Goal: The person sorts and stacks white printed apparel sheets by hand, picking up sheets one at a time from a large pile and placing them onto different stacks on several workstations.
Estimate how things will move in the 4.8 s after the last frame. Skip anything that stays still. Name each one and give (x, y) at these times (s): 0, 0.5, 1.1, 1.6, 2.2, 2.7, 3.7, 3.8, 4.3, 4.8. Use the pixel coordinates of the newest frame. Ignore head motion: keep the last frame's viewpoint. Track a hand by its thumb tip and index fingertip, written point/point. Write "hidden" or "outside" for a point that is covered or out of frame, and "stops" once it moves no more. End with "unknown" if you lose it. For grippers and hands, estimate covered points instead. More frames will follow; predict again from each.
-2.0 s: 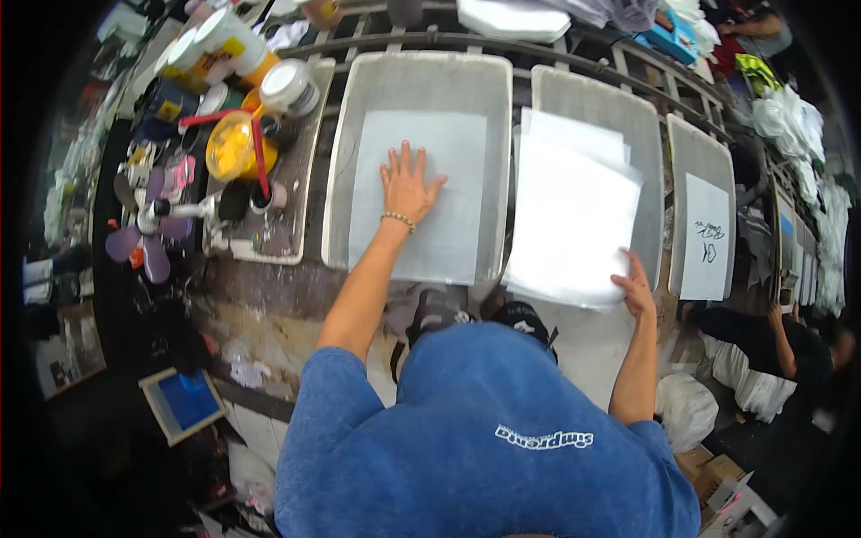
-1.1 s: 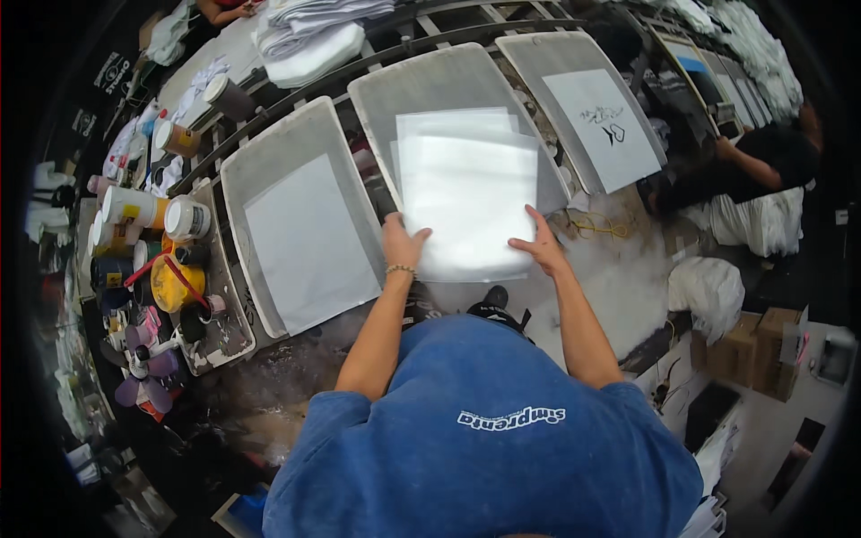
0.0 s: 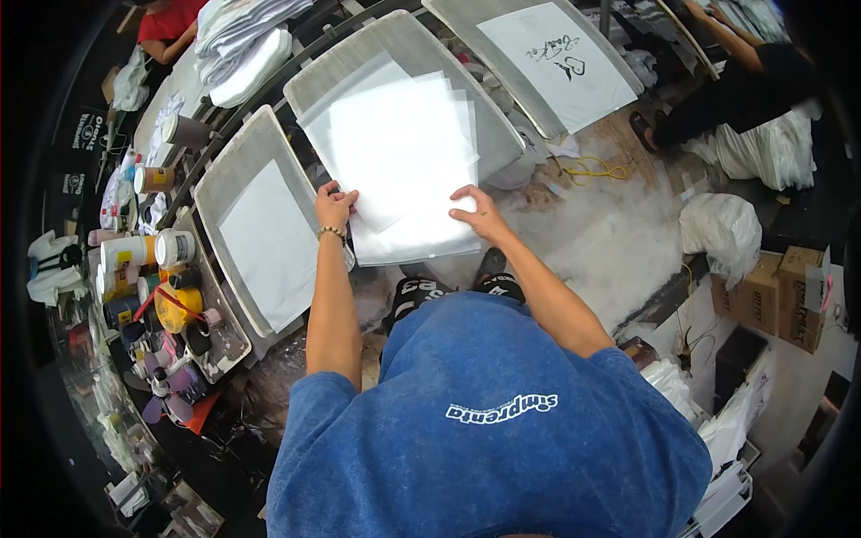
stack of blank white sheets: (400, 164) (404, 167) (417, 165) (429, 158) (433, 161) (481, 187) (486, 226) (477, 221) (480, 217) (485, 219)
blank white sheet: hidden hidden hidden hidden (353, 134) (383, 124) (413, 147) stops
left hand: (354, 187)/(338, 181) (352, 200)/(334, 189) (407, 128)/(407, 113) (379, 172)/(364, 167) (351, 150)/(343, 153) (355, 132)/(349, 135) (356, 163)/(345, 164) (355, 164)/(344, 165) (362, 168)/(347, 168) (339, 133)/(325, 131)
right hand: (450, 213)/(453, 193) (452, 194)/(464, 175) (481, 149)/(473, 147) (482, 176)/(477, 170) (473, 198)/(488, 175) (531, 233)/(523, 222) (511, 204)/(505, 200) (502, 196)/(499, 194) (487, 187)/(489, 193) (491, 188)/(494, 196)

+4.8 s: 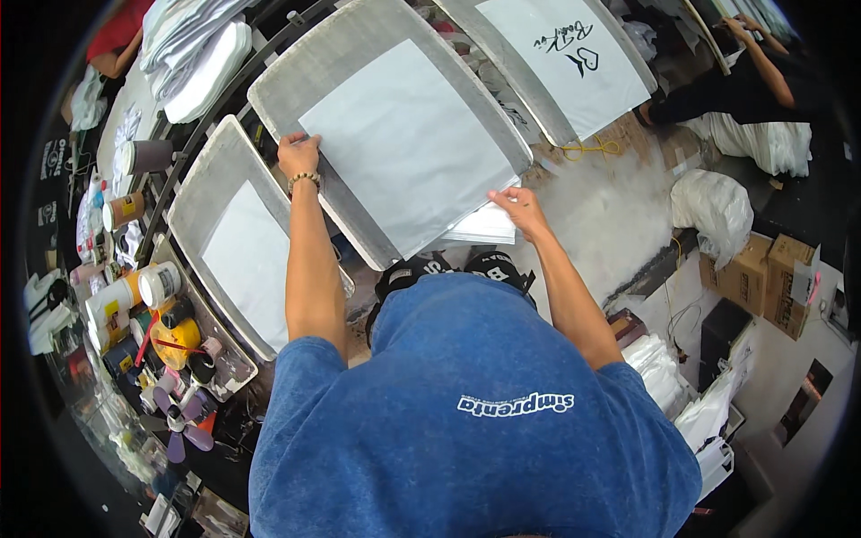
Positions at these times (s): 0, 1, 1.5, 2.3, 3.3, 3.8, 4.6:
stack of blank white sheets: (484, 225) (485, 228) (551, 221) (608, 288) (614, 349) (656, 357) (681, 339)
white sheet with black logo: (568, 54) (568, 54) (568, 54) (599, 40) (757, 244) (753, 283) (768, 356)
left hand: (316, 136)/(299, 135) (426, 114)/(399, 85) (499, 150)/(486, 125) (579, 7)/outside (788, 237)/(788, 235) (786, 288)/(785, 286) (782, 385)/(782, 382)
right hand: (489, 192)/(493, 198) (487, 206)/(492, 208) (561, 243)/(563, 234) (608, 301)/(611, 298) (609, 374)/(610, 372) (651, 387)/(648, 386) (672, 359)/(662, 360)

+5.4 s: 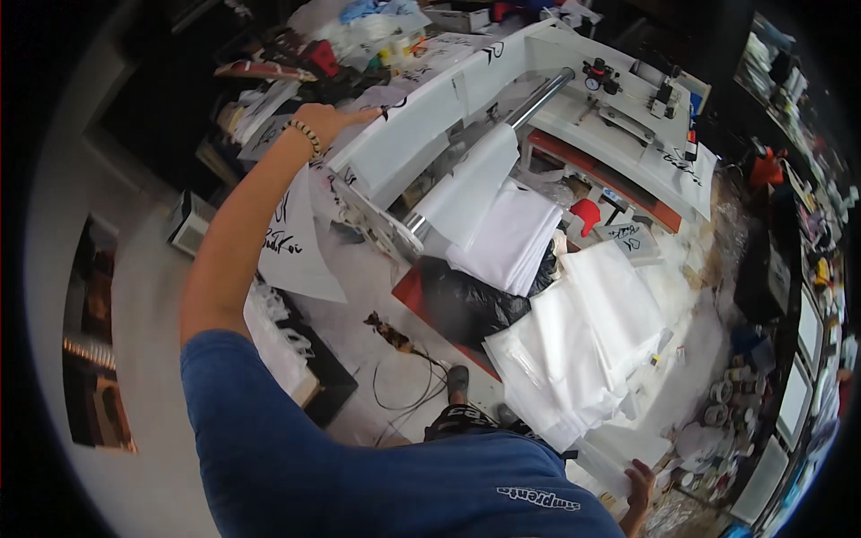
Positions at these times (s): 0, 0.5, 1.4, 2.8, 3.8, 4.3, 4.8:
stack of blank white sheets: (616, 457) (557, 471) (549, 473) (566, 486) (615, 515) (693, 495) (774, 503)
white sheet with black logo: (289, 242) (323, 207) (346, 100) hidden hidden hidden hidden
left hand: (325, 130)/(381, 109) (343, 123)/(393, 110) (325, 50)/(324, 45) (442, 228)/(439, 222) (641, 483)/(648, 475) (712, 472)/(717, 471) unknown
right hand: (629, 470)/(635, 459) (576, 499)/(583, 490) (566, 498)/(579, 488) (583, 508)/(595, 497) outside (680, 521)/(691, 522) unknown

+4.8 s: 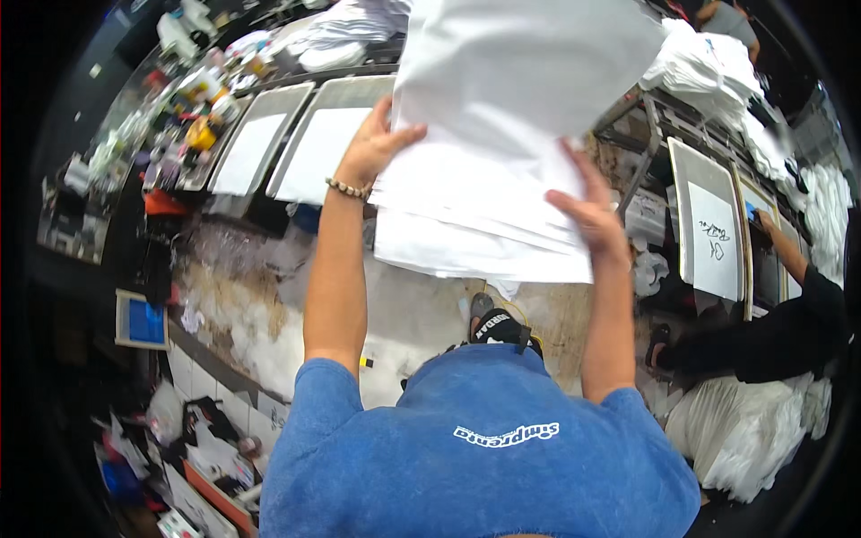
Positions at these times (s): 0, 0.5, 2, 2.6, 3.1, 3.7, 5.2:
stack of blank white sheets: (491, 155) (468, 188) (520, 323) (469, 269) (470, 262) (470, 262) (533, 297)
left hand: (424, 133)/(414, 102) (424, 180)/(414, 175) (417, 178)/(408, 178) (416, 179)/(408, 183) (418, 180)/(408, 184) (463, 176)/(458, 160) (488, 172)/(485, 158)
right hand: (546, 201)/(563, 144) (496, 214)/(511, 193) (545, 345)/(554, 336) (490, 262)/(493, 263) (494, 247)/(490, 255) (495, 246)/(490, 256) (541, 310)/(546, 312)

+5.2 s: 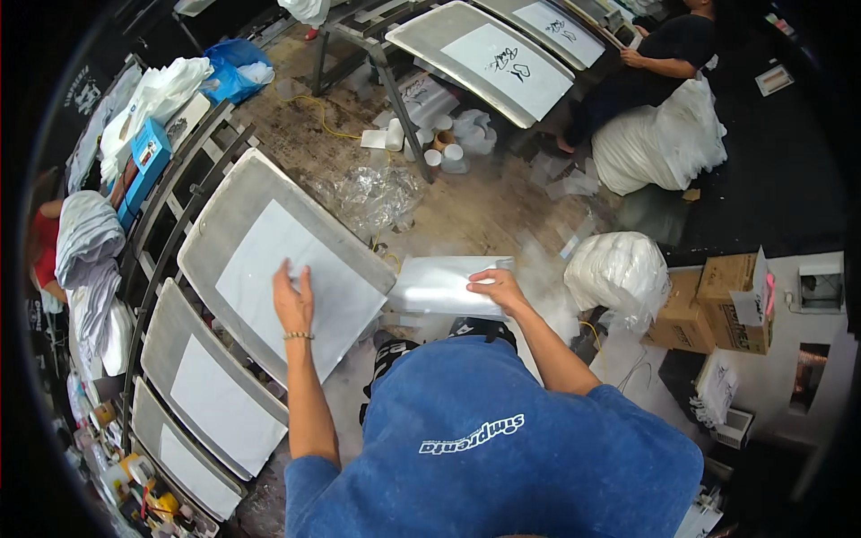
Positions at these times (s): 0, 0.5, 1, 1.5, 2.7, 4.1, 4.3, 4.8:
stack of blank white sheets: (451, 285) (546, 234) (575, 262) (558, 228) (447, 461) (331, 520) stops
white sheet with black logo: (509, 67) (509, 67) (505, 67) (563, 19) (432, 529) (299, 510) stops
left hand: (307, 268)/(289, 260) (512, 155)/(509, 166) (512, 115)/(516, 118) (533, 29)/(531, 38) (430, 513)/(437, 513) (233, 475)/(222, 477) (230, 472)/(221, 474) (227, 478)/(219, 483)
right hand: (469, 287)/(470, 280) (562, 250)/(562, 244) (597, 268)/(597, 264) (580, 233)/(578, 227) (413, 456)/(420, 447) (318, 519)/(323, 512) (316, 520)/(319, 512) (312, 516)/(316, 510)

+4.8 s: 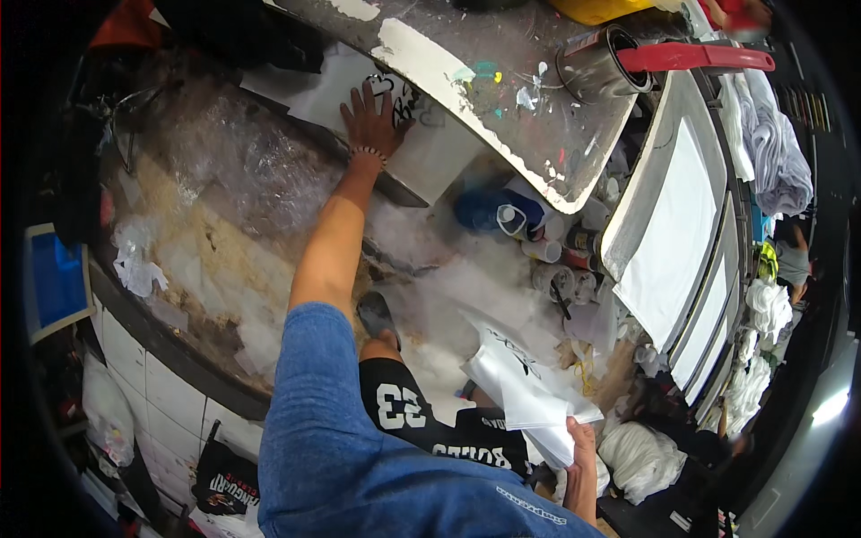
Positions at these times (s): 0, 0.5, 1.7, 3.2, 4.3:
stack of blank white sheets: (549, 433) (547, 436) (563, 459) (599, 484) (586, 515)
white sheet with black logo: (518, 370) (518, 372) (577, 428) (608, 482) (632, 474)
left hand: (411, 117)/(387, 86) (402, 110)/(372, 81) (553, 435)/(530, 430) (625, 472)/(626, 469) (636, 479)/(641, 475)
right hand: (569, 417)/(562, 411) (565, 420)/(559, 415) (590, 444)/(584, 435) (600, 490)/(594, 486) (582, 521)/(577, 519)

